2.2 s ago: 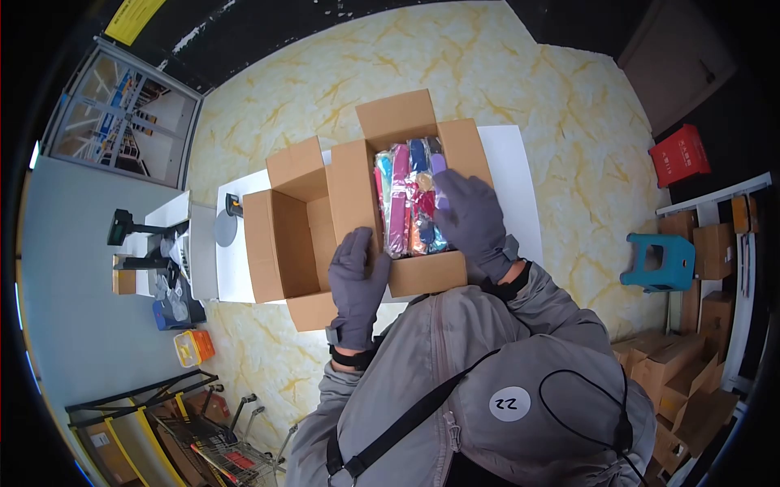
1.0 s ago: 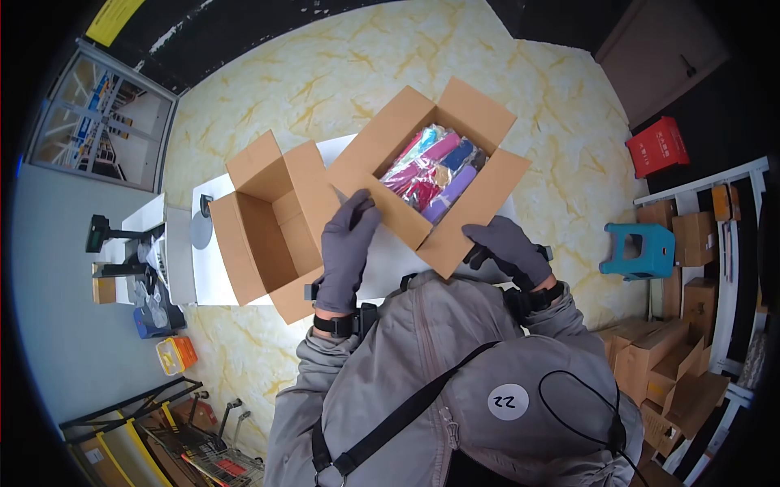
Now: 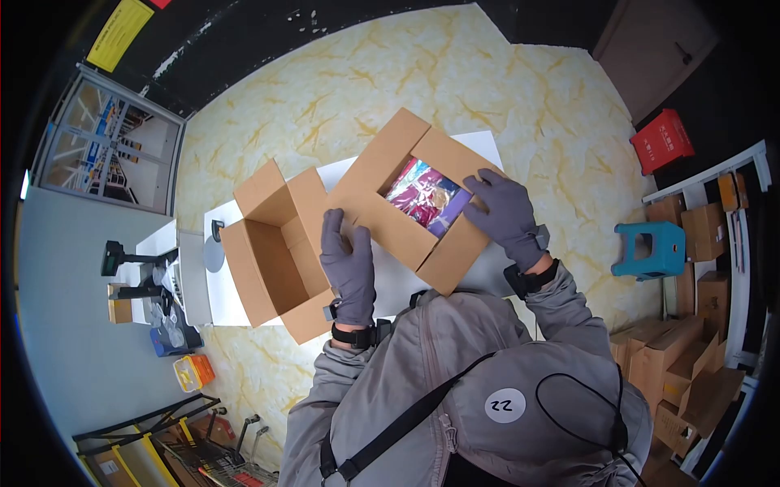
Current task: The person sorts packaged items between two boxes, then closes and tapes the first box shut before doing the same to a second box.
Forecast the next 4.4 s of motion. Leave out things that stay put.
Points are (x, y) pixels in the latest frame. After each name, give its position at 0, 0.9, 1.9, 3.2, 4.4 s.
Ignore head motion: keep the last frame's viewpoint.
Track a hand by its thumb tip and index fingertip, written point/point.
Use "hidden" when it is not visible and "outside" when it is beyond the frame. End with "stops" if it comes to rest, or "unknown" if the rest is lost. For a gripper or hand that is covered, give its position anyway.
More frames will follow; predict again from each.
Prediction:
cardboard box of colorful packets: (422, 197) (431, 195) (424, 195) (458, 233) (423, 293)
left hand: (366, 231)/(346, 214) (368, 215)/(351, 191) (404, 232)/(404, 208) (400, 243)/(394, 227) (303, 321)/(334, 303)
right hand: (467, 204)/(471, 178) (483, 208)/(485, 202) (453, 168)/(460, 148) (489, 199)/(478, 198) (399, 227)/(383, 226)

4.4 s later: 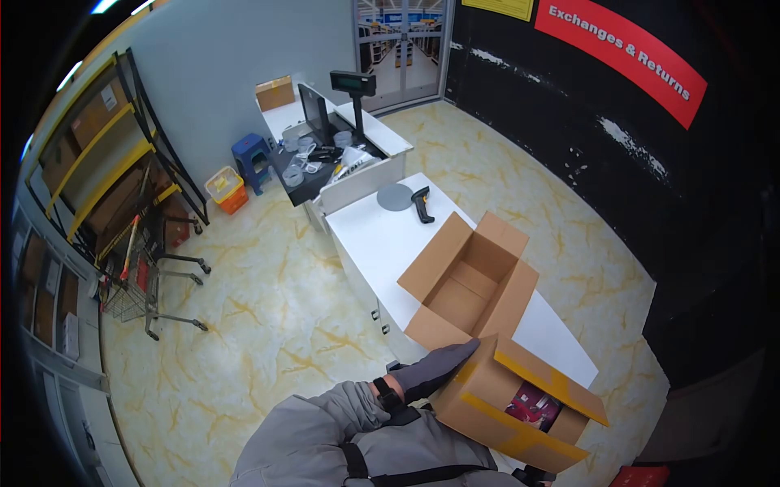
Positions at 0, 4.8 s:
cardboard box of colorful packets: (518, 405) (269, 104)
left hand: (477, 340)/(478, 350) (259, 103)/(263, 107)
right hand: (537, 360)/(528, 349) (285, 96)/(287, 100)

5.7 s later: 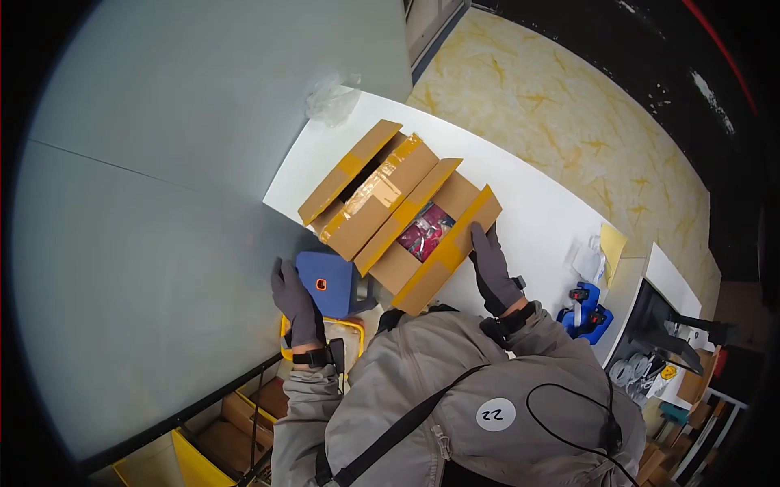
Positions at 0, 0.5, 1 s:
cardboard box of colorful packets: (429, 236) (403, 215) (346, 183)
cardboard box with yellow tape: (367, 189) (345, 170) (285, 152)
left hand: (287, 261)/(279, 260) (330, 210)/(311, 188) (292, 190)/(273, 166)
right hand: (479, 222)/(478, 213) (425, 206)/(434, 199) (358, 165)/(376, 167)

